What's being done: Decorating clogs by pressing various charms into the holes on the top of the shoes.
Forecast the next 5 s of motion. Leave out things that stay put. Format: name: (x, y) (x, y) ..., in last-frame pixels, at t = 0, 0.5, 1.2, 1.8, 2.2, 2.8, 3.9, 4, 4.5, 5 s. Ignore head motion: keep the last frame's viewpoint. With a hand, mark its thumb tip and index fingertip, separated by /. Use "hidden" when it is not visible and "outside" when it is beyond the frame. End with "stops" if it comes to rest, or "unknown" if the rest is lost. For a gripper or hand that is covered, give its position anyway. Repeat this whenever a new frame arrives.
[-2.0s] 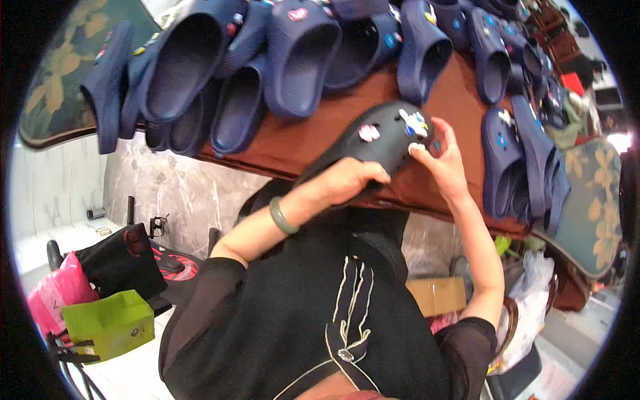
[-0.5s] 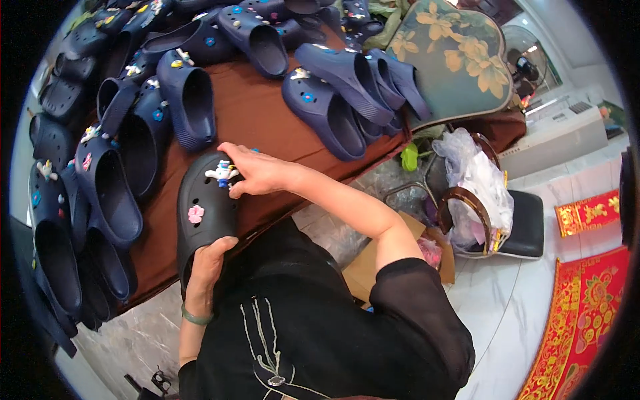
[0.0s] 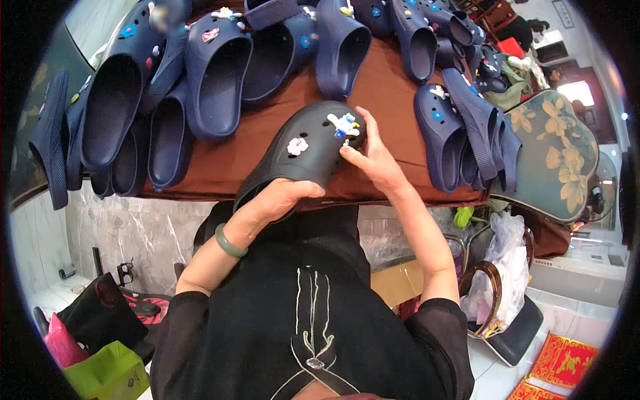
black clog: (298, 160) (295, 146) (298, 137) (300, 148) (298, 149) (314, 153) (274, 159) (275, 156) (285, 151) (294, 158)
small white charm: (345, 146) (334, 146) (325, 139) (327, 138) (326, 135) (328, 140) (336, 135) (337, 139) (331, 134) (333, 140)
blue flower charm: (370, 131) (370, 131) (370, 131) (370, 131) (370, 131) (368, 144) (330, 162) (329, 165) (325, 159) (324, 165)
left hand: (315, 188)/(320, 180) (313, 194)/(319, 171) (317, 196)/(323, 164) (320, 193)/(323, 171) (320, 191)/(322, 164) (318, 193)/(319, 171) (323, 184)/(322, 176) (323, 185)/(319, 181) (322, 166)/(317, 165) (321, 174)/(316, 168)
right hand: (338, 148)/(352, 108) (330, 150)/(348, 112) (325, 143)/(344, 110) (328, 143)/(338, 110) (332, 136)/(343, 110) (365, 149)/(370, 139) (329, 164)/(336, 157) (327, 166)/(337, 165) (329, 165)/(331, 162) (330, 171)/(328, 158)

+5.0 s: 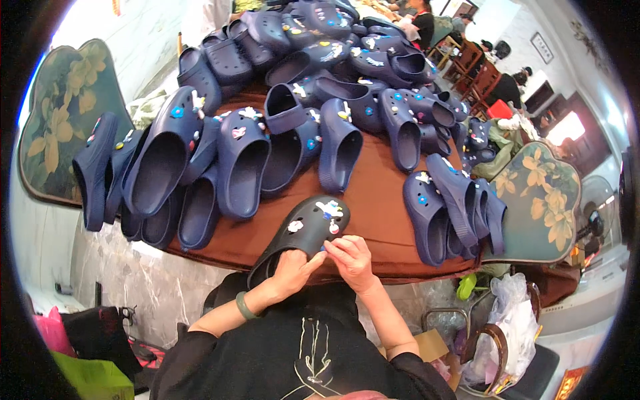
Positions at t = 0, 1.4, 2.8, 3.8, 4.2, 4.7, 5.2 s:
black clog: (300, 238) (288, 238) (353, 54) stops
navy clog: (165, 150) (165, 150) (165, 150) (165, 150) (160, 150) (273, 247) (294, 248)
white long-eared character charm: (198, 103) (198, 103) (198, 103) (198, 103) (193, 104) (316, 223) (333, 222)
blue flower charm: (177, 112) (177, 112) (177, 112) (177, 112) (173, 114) (278, 228) (304, 227)
white heart charm: hidden hidden hidden hidden hidden (301, 260) (324, 254)
small red charm: (191, 145) (191, 145) (191, 145) hidden hidden (283, 272) (312, 264)
left hand: (323, 254)/(320, 250) (323, 258)/(323, 256) (286, 234)/(292, 235) (257, 220)/(263, 217) (190, 117)/(196, 119) (273, 240)/(280, 226) (304, 236)/(313, 231)
right hand: (331, 252)/(329, 242) (325, 247)/(332, 251) (403, 66)/(402, 66) (373, 199)/(373, 198) (370, 199)/(369, 197) (371, 198)/(370, 197) (323, 232)/(332, 200)

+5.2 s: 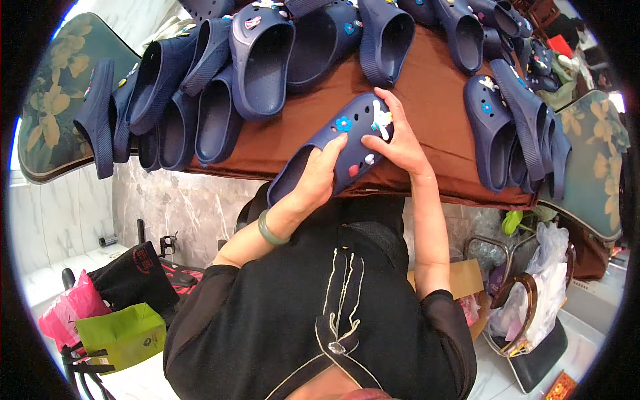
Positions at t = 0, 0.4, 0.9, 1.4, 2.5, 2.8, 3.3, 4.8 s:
navy clog: (332, 150) (328, 150) (334, 150) (336, 154) (342, 141) (340, 145) (337, 132) (338, 133)
white long-eared character charm: (381, 119) (377, 110) (423, 115) hidden (418, 122) stops
blue flower charm: (343, 124) (343, 120) (344, 123) (367, 123) (418, 123) (431, 123) stops
small red charm: (353, 170) (354, 167) (356, 170) (361, 170) (364, 154) (362, 160) (362, 146) (363, 147)
left hand: (343, 134)/(356, 130) (343, 134)/(356, 131) (346, 135)/(356, 130) (370, 151)/(378, 139) (369, 134)/(376, 133) (365, 143)/(372, 144) (359, 130)/(368, 130) (359, 130)/(364, 138)
right hand: (369, 131)/(379, 93) (371, 117)/(384, 95) (414, 115)/(423, 105) (388, 128)/(388, 107) (432, 111)/(437, 106) (371, 165)/(370, 133) (376, 140)/(378, 134) (374, 145)/(382, 142)

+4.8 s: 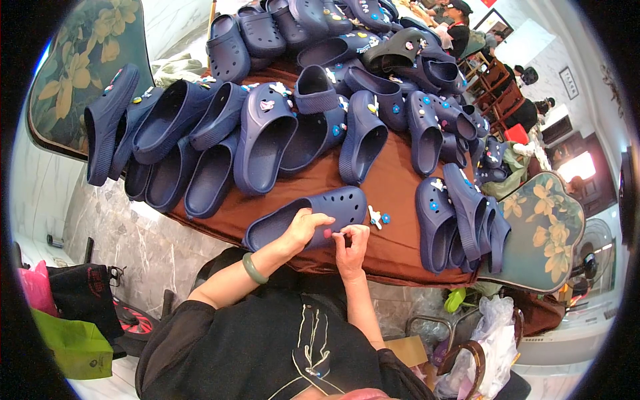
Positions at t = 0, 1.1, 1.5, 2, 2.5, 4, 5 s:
white long-eared character charm: (375, 217) (375, 217) (375, 217) (375, 217) (375, 217) (375, 217) (350, 209)
small red charm: (327, 233) (330, 231) (330, 231) hidden hidden hidden (389, 214)
left hand: (327, 219)/(330, 226) (325, 234)/(312, 239) (321, 234)/(307, 238) (323, 235)/(321, 236) (321, 231)/(315, 231) (328, 230)/(336, 207) (326, 243)/(336, 216)
right hand: (337, 233)/(344, 231) (341, 234)/(342, 228) (325, 239)/(333, 224) (326, 234)/(332, 222) (328, 233)/(332, 224) (405, 219)/(401, 216) (351, 219)/(355, 207)

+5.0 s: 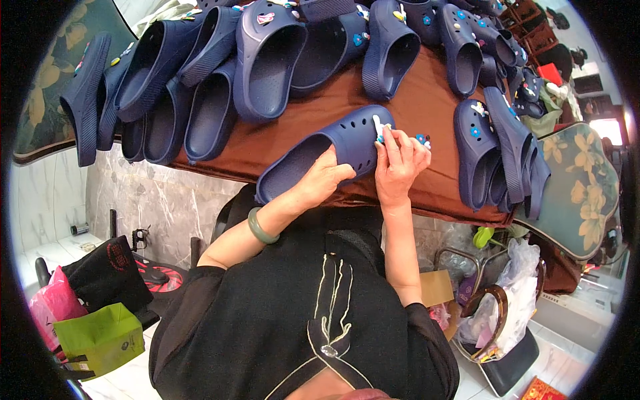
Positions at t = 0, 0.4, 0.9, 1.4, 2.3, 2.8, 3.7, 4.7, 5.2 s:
blue flower charm: (420, 139) hidden hidden hidden hidden hidden hidden (422, 137) (387, 127)
left hand: (353, 173)/(363, 139) (353, 174)/(363, 139) (349, 180)/(361, 146) (355, 176)/(365, 145) (351, 170)/(368, 137) (354, 168)/(372, 139) (358, 163)/(369, 139) (355, 159)/(357, 129) (357, 151)/(363, 136)
right hand: (381, 142)/(386, 128) (386, 138)/(386, 125) (383, 137)/(391, 109) (385, 139)/(387, 109) (381, 139)/(382, 108) (390, 138)/(395, 109) (393, 138)/(392, 116) (416, 143)/(421, 133) (385, 134)/(389, 124)

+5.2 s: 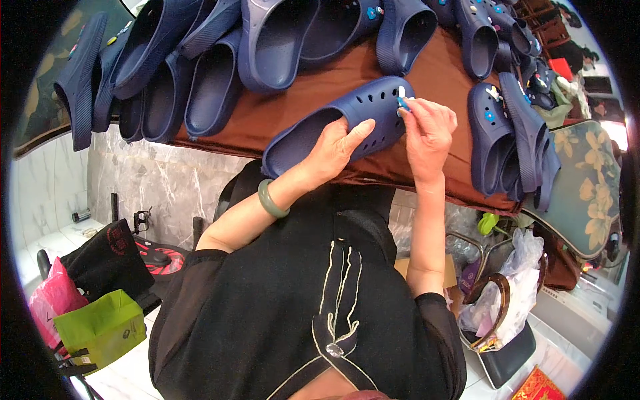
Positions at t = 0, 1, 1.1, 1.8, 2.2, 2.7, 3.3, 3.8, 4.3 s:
navy clog: (338, 125) (335, 129) (335, 129) (341, 133) (339, 134) (334, 133) (336, 142) (335, 152) (334, 151)
white long-eared character charm: (402, 97) hidden hidden (408, 115) (408, 112) (406, 120) (411, 142) (408, 143) (406, 144)
blue flower charm: (403, 104) (364, 98) (368, 96) (369, 107) (370, 104) (373, 104) (377, 116) (380, 126) (382, 114)
left hand: (372, 127)/(377, 112) (368, 128)/(373, 117) (370, 126)/(376, 115) (368, 149)/(366, 136) (369, 145)/(366, 129) (376, 149)/(375, 109) (373, 154)/(378, 124) (368, 133)/(379, 128) (358, 106)/(380, 132)
right hand: (401, 111)/(406, 100) (381, 104)/(372, 98) (391, 103)/(376, 95) (382, 110)/(371, 92) (384, 109)/(366, 81) (381, 104)/(376, 90) (379, 129)/(369, 96) (389, 135)/(384, 119) (395, 119)/(389, 110)

